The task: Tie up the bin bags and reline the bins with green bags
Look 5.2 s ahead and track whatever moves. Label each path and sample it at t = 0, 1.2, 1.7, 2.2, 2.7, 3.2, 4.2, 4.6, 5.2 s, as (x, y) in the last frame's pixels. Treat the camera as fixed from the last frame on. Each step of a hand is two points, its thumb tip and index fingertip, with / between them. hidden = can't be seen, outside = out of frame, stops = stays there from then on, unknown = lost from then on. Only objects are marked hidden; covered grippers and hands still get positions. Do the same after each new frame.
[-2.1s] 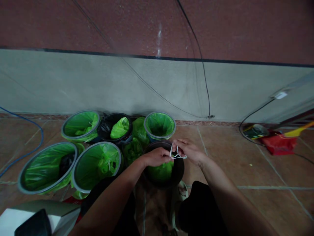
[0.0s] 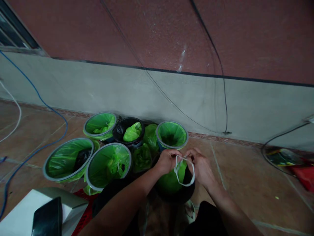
left hand: (184, 158)/(184, 160) (185, 157)/(182, 161) (182, 153)/(180, 156) (179, 156)/(179, 162) (186, 167)/(184, 173) (179, 155)/(179, 162) (182, 160)/(179, 159) (182, 160)/(179, 157) (182, 155)/(179, 154)
right hand: (188, 157)/(185, 157) (185, 153)/(189, 163) (184, 157)/(193, 164) (185, 161)/(186, 166) (184, 153)/(182, 150) (179, 162)/(179, 164) (184, 169)/(186, 175) (185, 166)/(185, 170) (193, 148)/(186, 151)

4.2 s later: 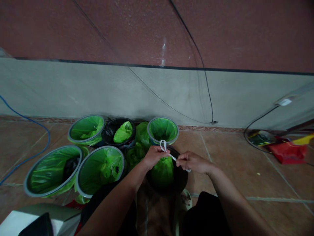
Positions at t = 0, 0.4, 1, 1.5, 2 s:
right hand: (175, 163)/(178, 168) (175, 159)/(176, 163) (181, 142)/(175, 145) (168, 154)/(169, 157) (173, 156)/(172, 158)

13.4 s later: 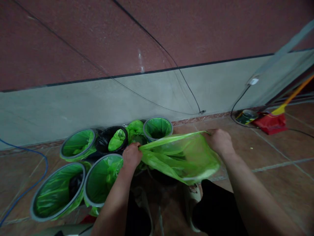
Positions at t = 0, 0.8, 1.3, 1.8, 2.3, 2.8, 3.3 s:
empty green bin liner: (181, 157) (177, 153) (171, 153) (173, 158) (175, 167) (171, 175) (161, 171)
left hand: (138, 151)/(142, 148) (143, 147)/(144, 148) (139, 142)/(143, 140) (152, 148)/(156, 145) (137, 145)/(140, 143) (146, 147)/(149, 146) (139, 151)/(142, 151)
right hand: (203, 133)/(205, 137) (209, 137)/(209, 142) (206, 140)/(205, 134) (171, 144)/(167, 145) (187, 145)/(187, 147) (170, 144)/(168, 147) (185, 137)/(182, 137)

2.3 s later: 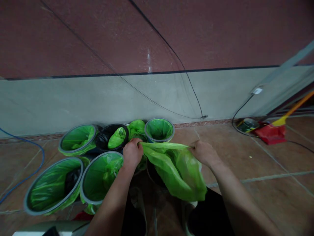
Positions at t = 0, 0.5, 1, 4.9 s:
empty green bin liner: (177, 169) (172, 177) (161, 173) (166, 166)
left hand: (139, 144)/(142, 142) (148, 146)/(151, 146) (140, 151)/(143, 151) (146, 147)/(148, 140)
right hand: (189, 148)/(189, 151) (173, 146)/(171, 149) (189, 140)/(185, 139) (179, 148)/(175, 144)

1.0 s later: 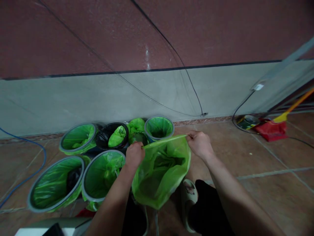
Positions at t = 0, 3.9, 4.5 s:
empty green bin liner: (161, 170) (166, 164) (166, 164)
left hand: (140, 149)/(143, 149) (145, 145)/(147, 138) (157, 144)/(159, 146)
right hand: (188, 137)/(184, 137) (178, 146)/(175, 142) (177, 145)/(175, 146)

